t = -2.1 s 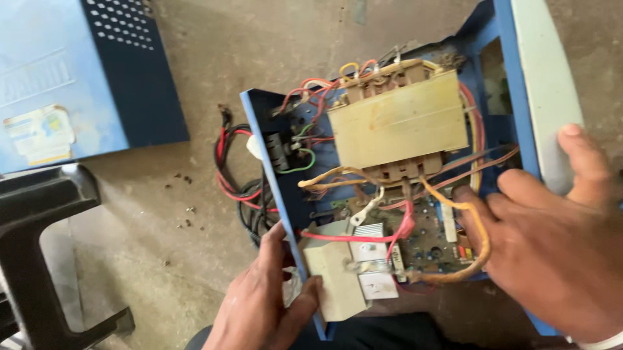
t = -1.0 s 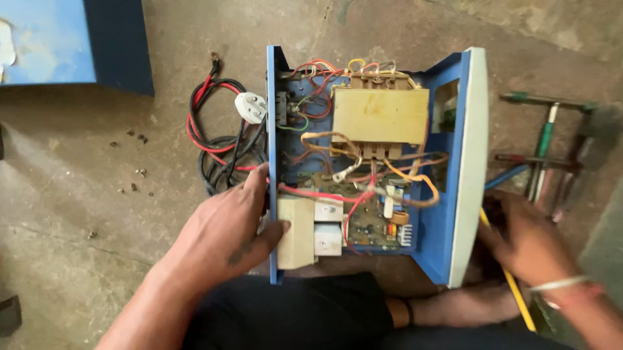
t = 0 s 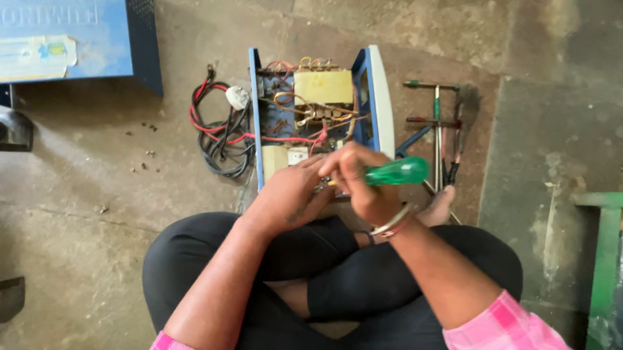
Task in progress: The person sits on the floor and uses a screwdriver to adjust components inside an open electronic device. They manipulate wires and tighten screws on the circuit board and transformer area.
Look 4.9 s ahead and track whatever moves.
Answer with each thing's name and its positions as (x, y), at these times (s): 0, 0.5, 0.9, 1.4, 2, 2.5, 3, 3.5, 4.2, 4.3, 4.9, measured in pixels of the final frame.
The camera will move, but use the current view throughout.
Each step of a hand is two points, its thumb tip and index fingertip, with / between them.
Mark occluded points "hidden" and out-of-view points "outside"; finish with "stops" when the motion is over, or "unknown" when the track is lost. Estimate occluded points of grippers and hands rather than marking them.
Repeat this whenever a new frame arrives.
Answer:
green-handled screwdriver with yellow shaft: (375, 176) (357, 167) (358, 166) (357, 169) (337, 156) (344, 168) (335, 166) (339, 157) (331, 155) (327, 153) (321, 158)
left hand: (331, 192)/(335, 173) (321, 189)/(316, 187) (320, 188)/(317, 189) (322, 186)/(319, 184) (328, 172)/(322, 171) (332, 174)/(327, 171) (331, 171)/(323, 170) (333, 169)/(329, 164) (331, 169)/(322, 160) (332, 169)/(318, 161) (328, 173)/(323, 139)
right hand: (349, 159)/(328, 174) (323, 151)/(308, 170) (323, 150)/(310, 168) (320, 153)/(308, 170) (330, 172)/(327, 118) (384, 132)/(352, 145) (356, 143)/(338, 151) (362, 139)/(339, 129) (357, 151)/(339, 130) (353, 143)/(332, 133) (347, 153)/(334, 129)

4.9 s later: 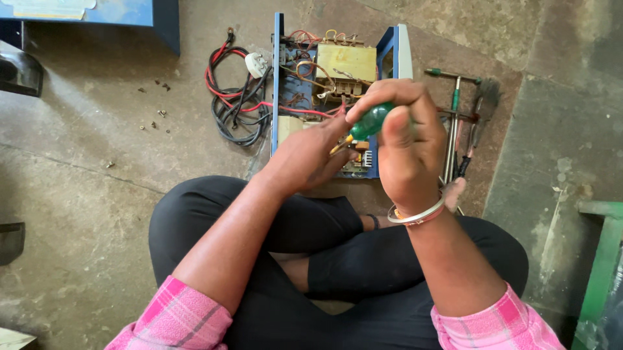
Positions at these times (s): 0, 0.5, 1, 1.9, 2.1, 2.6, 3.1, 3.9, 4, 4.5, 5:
green-handled screwdriver with yellow shaft: (364, 126) (365, 128) (358, 128) (364, 123) (366, 124) (362, 118) (355, 107) (175, 61) (172, 61) (176, 61) (109, 67)
left hand: (353, 152)/(353, 117) (352, 150)/(351, 134) (354, 150)/(345, 129) (357, 149)/(336, 138) (345, 155)/(353, 113) (350, 145)/(338, 133) (358, 139)/(337, 142) (228, 56)/(247, 65) (218, 54)/(239, 60) (218, 55)/(240, 61) (162, 47)/(192, 46)
right hand: (400, 121)/(377, 101) (397, 124)/(375, 101) (399, 119)/(371, 106) (386, 128)/(369, 102) (416, 107)/(363, 118) (428, 94)/(374, 91) (367, 91)/(365, 95) (328, 155)/(327, 152) (327, 155)/(327, 153) (325, 156)/(332, 155) (335, 124)/(336, 123)

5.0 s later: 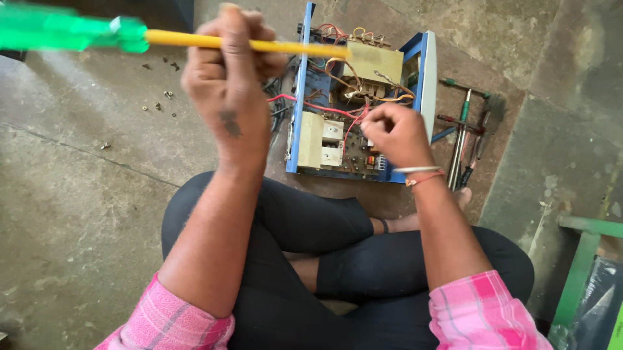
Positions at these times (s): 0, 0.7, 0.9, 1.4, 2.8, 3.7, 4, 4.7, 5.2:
green-handled screwdriver with yellow shaft: (165, 38) (141, 70) (148, 66) (160, 64) (172, 31) (235, 65) (264, 125) (276, 131) (276, 131)
small metal screw: (362, 123) hidden hidden hidden hidden hidden hidden (245, 158) (245, 158)
left hand: (230, 24)/(254, 27) (179, 14)/(207, 5) (189, 15)/(210, 3) (207, 18)/(221, 6) (202, 22)/(235, 20) (245, 79)/(247, 74) (263, 153)/(254, 150) (389, 199)/(397, 162) (381, 183)/(389, 154)
right hand: (364, 126)/(364, 125) (234, 143)/(243, 137) (236, 150)/(246, 144) (313, 198)/(311, 184) (383, 154)/(388, 153) (398, 124)/(396, 127) (404, 134)/(396, 124) (397, 129)/(388, 131) (395, 124)/(387, 131)

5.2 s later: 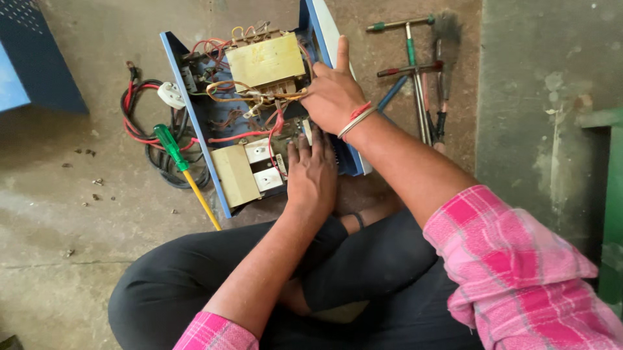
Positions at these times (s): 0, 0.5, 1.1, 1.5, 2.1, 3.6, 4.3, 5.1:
left hand: (328, 165)/(322, 132) (328, 164)/(321, 132) (330, 162)/(325, 137) (335, 157)/(328, 133) (334, 159)/(325, 135) (325, 162)/(316, 128) (343, 161)/(324, 124) (347, 162)/(331, 132)
right hand: (313, 97)/(312, 105) (313, 100)/(310, 104) (316, 103)/(316, 106) (316, 103)/(316, 109) (320, 103)/(314, 105) (314, 94)/(310, 97) (328, 101)/(324, 93) (330, 101)/(329, 97)

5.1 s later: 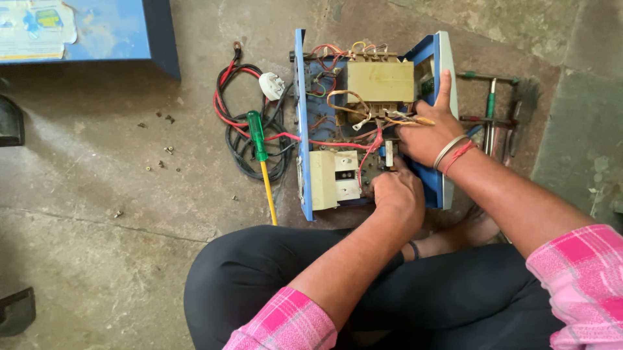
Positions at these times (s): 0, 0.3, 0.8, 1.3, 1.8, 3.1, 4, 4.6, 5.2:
left hand: (407, 195)/(397, 164) (406, 197)/(398, 170) (409, 188)/(397, 160) (407, 200)/(399, 165) (417, 214)/(403, 163) (410, 186)/(400, 154) (406, 189)/(398, 152) (398, 197)/(396, 158) (417, 225)/(415, 161)
right hand: (407, 136)/(405, 132) (404, 135)/(400, 132) (408, 131)/(397, 127) (402, 129)/(392, 121) (400, 142)/(399, 126) (408, 137)/(405, 128) (411, 142)/(401, 121) (398, 149)/(404, 135) (399, 136)/(396, 129)

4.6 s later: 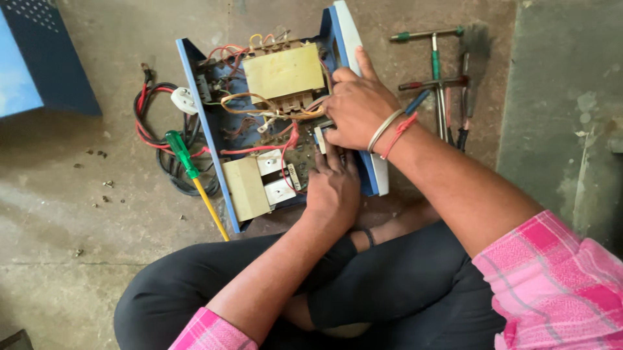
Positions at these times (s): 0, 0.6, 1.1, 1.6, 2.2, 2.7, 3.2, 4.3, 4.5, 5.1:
left hand: (353, 182)/(342, 142) (343, 222)/(328, 154) (286, 151)/(234, 116) (263, 154)/(243, 136) (257, 171)/(267, 154) (268, 178)/(262, 161) (272, 175)/(266, 159) (264, 180)/(265, 165) (272, 191)/(260, 163) (238, 175)/(211, 128)
right hand: (332, 136)/(338, 118) (332, 121)/(329, 113) (323, 112)/(326, 108) (307, 128)/(309, 125) (291, 136)/(294, 128) (292, 134)/(293, 130) (302, 125)/(293, 123) (301, 129)/(314, 127) (299, 132)/(308, 126) (297, 147)/(310, 147)

